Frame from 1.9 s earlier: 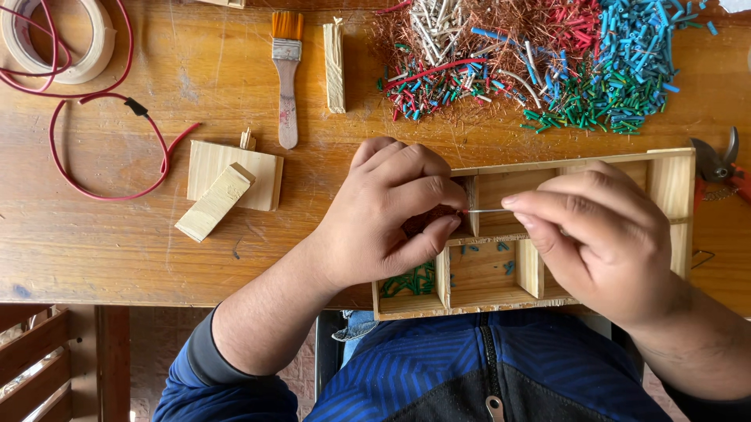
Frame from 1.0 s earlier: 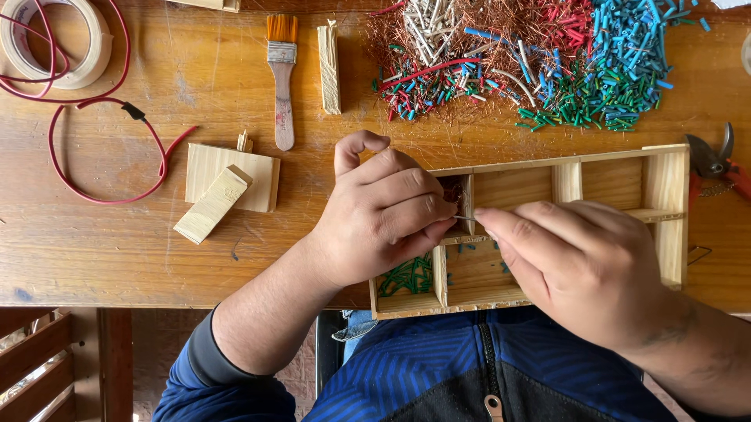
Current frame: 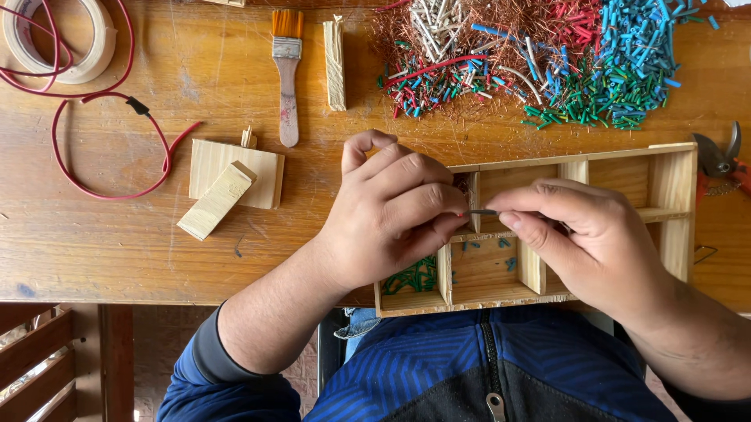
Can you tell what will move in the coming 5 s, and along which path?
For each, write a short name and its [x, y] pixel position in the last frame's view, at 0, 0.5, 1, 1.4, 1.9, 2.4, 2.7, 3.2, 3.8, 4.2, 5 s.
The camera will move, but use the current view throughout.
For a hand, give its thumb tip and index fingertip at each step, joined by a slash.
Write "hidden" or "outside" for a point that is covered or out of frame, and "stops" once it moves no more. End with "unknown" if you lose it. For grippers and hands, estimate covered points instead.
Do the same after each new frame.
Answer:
metal tweezers: [493, 212] [616, 257] [614, 275] [615, 286] [631, 287] [619, 273] [554, 210] [522, 189] [481, 162] [458, 147] hidden
small red wire piece: [461, 213] [579, 252] hidden hidden hidden hidden hidden hidden hidden hidden hidden
left hand: [469, 208]/[464, 209] [442, 179]/[444, 178] [433, 185]/[447, 196] [434, 189]/[445, 197] [437, 188]/[444, 197] [357, 132]/[378, 143] [293, 62]/[335, 80] [318, 83]/[351, 107] [329, 76]/[363, 100] [343, 76]/[371, 101] [347, 69]/[370, 100]
right hand: [506, 219]/[491, 206] [646, 261]/[629, 251] [645, 282]/[630, 273] [645, 292]/[627, 286] [661, 295]/[643, 289] [646, 273]/[635, 263] [581, 208]/[569, 199] [437, 95]/[418, 92] [428, 96]/[415, 92] [472, 135]/[456, 139] [613, 187]/[603, 178]

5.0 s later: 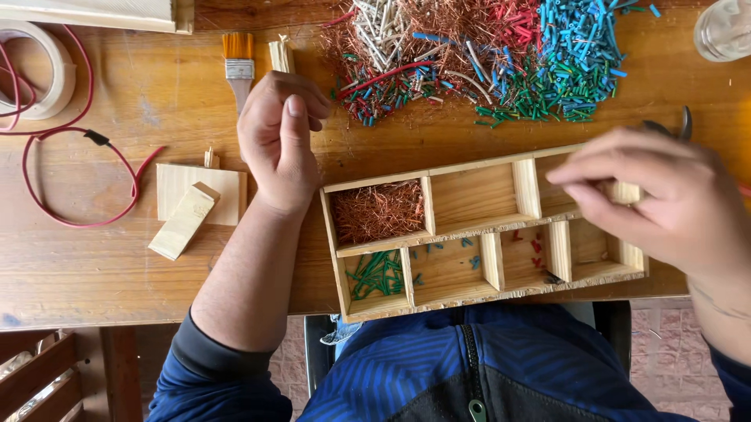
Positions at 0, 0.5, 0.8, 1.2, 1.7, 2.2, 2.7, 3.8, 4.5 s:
metal tweezers: hidden hidden hidden hidden [413, 171] [465, 249] [388, 111] hidden [414, 200]
small blue wire piece: hidden hidden hidden hidden [401, 194] [457, 266] hidden hidden hidden
left hand: [292, 97]/[323, 121] [297, 102]/[329, 122] [299, 101]/[332, 123] [299, 101]/[332, 122] [302, 99]/[334, 122] [304, 99]/[334, 118] [301, 97]/[335, 117] [332, 110]/[346, 118] [408, 206]/[396, 199]
right hand: [566, 186]/[555, 179] [383, 102]/[385, 106] [376, 97]/[384, 103] [386, 98]/[383, 99] [424, 157]/[412, 156] [482, 233]/[464, 239] [404, 86]/[391, 100] [383, 106]/[398, 119] [450, 223]/[424, 200]

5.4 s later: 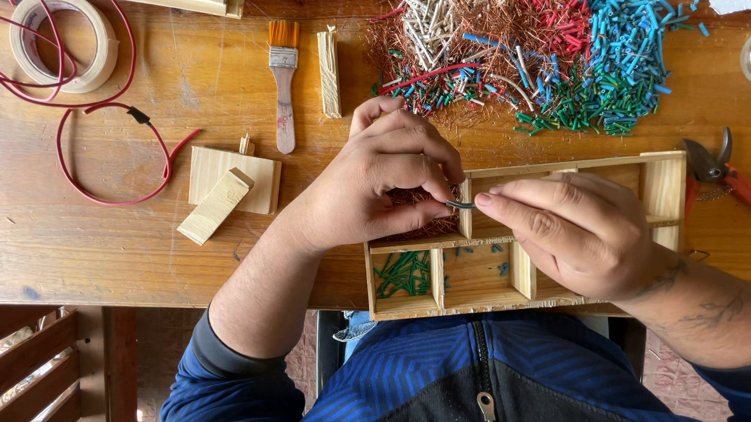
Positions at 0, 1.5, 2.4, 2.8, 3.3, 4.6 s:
right hand: [511, 211]/[485, 198] [498, 211]/[466, 199] [512, 206]/[481, 198] [506, 209]/[476, 196] [505, 205]/[476, 195] [523, 200]/[488, 189]

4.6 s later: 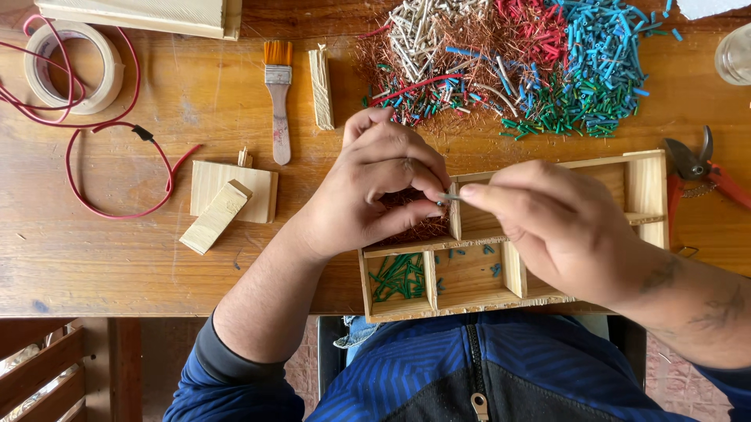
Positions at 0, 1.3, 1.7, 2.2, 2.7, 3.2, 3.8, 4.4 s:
metal tweezers: [455, 197] [453, 192] [444, 199] [440, 200] [462, 216] [456, 217] [452, 220] [448, 207]
small blue wire piece: [440, 199] [442, 200] [440, 200] [443, 209] [446, 217] hidden hidden hidden
left hand: [442, 211]/[441, 203] [443, 209]/[440, 204] [442, 208]/[441, 203] [441, 201]/[439, 201] [451, 223]/[443, 217] [453, 206]/[444, 215] [448, 205]/[442, 215] [446, 206]/[439, 211]
right hand: [505, 201]/[470, 190] [496, 215]/[469, 187] [497, 212]/[456, 198] [485, 215]/[449, 198] [515, 229]/[478, 209] [500, 229]/[466, 212] [489, 226]/[458, 216] [488, 236]/[447, 213]

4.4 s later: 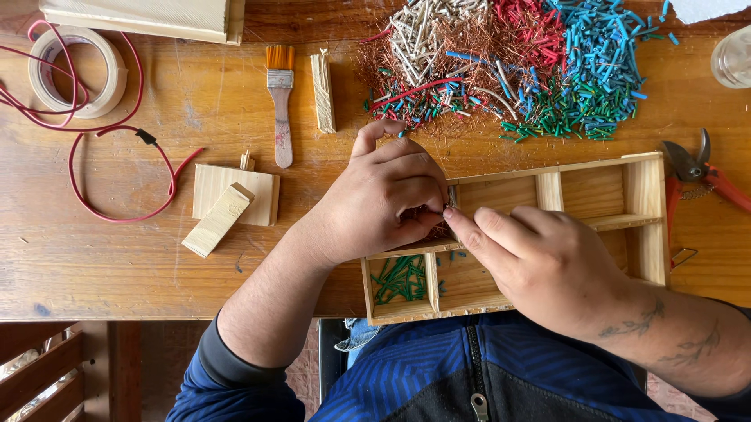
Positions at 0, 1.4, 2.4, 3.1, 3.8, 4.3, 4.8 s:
metal tweezers: [447, 207] [458, 219] [455, 217] [451, 214] [449, 211] [469, 253] [466, 243]
left hand: [445, 207]/[438, 212] [457, 212]/[443, 215] [458, 214]/[445, 215] [456, 223]/[453, 213] [455, 215]/[444, 212] [457, 239]/[445, 230] [456, 250]/[446, 235]
right hand: [487, 237]/[446, 214] [501, 225]/[470, 210] [491, 225]/[467, 213] [491, 226]/[463, 208] [484, 221]/[453, 205] [467, 235]/[445, 230] [456, 246]/[460, 238]

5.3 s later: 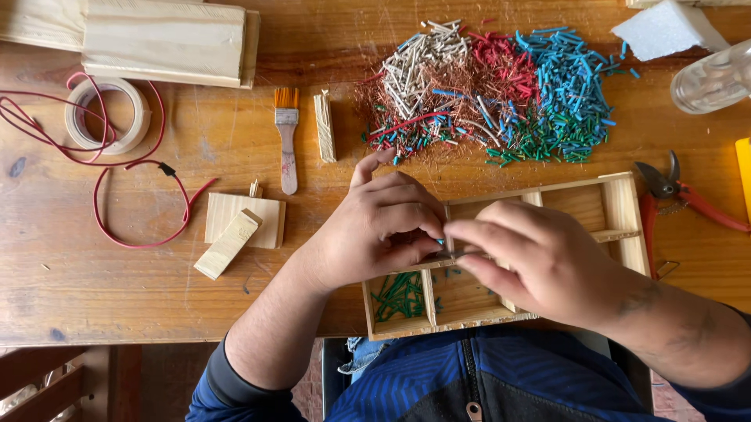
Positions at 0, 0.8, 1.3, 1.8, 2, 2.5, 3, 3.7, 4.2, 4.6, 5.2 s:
right hand: [464, 263]/[448, 228] [491, 271]/[463, 251] [484, 268]/[457, 246] [485, 262]/[452, 241] [485, 259]/[452, 240] [497, 265]/[471, 238] [489, 265]/[462, 242] [495, 254]/[457, 240] [495, 259]/[453, 241] [496, 259]/[449, 245] [495, 255]/[470, 235]

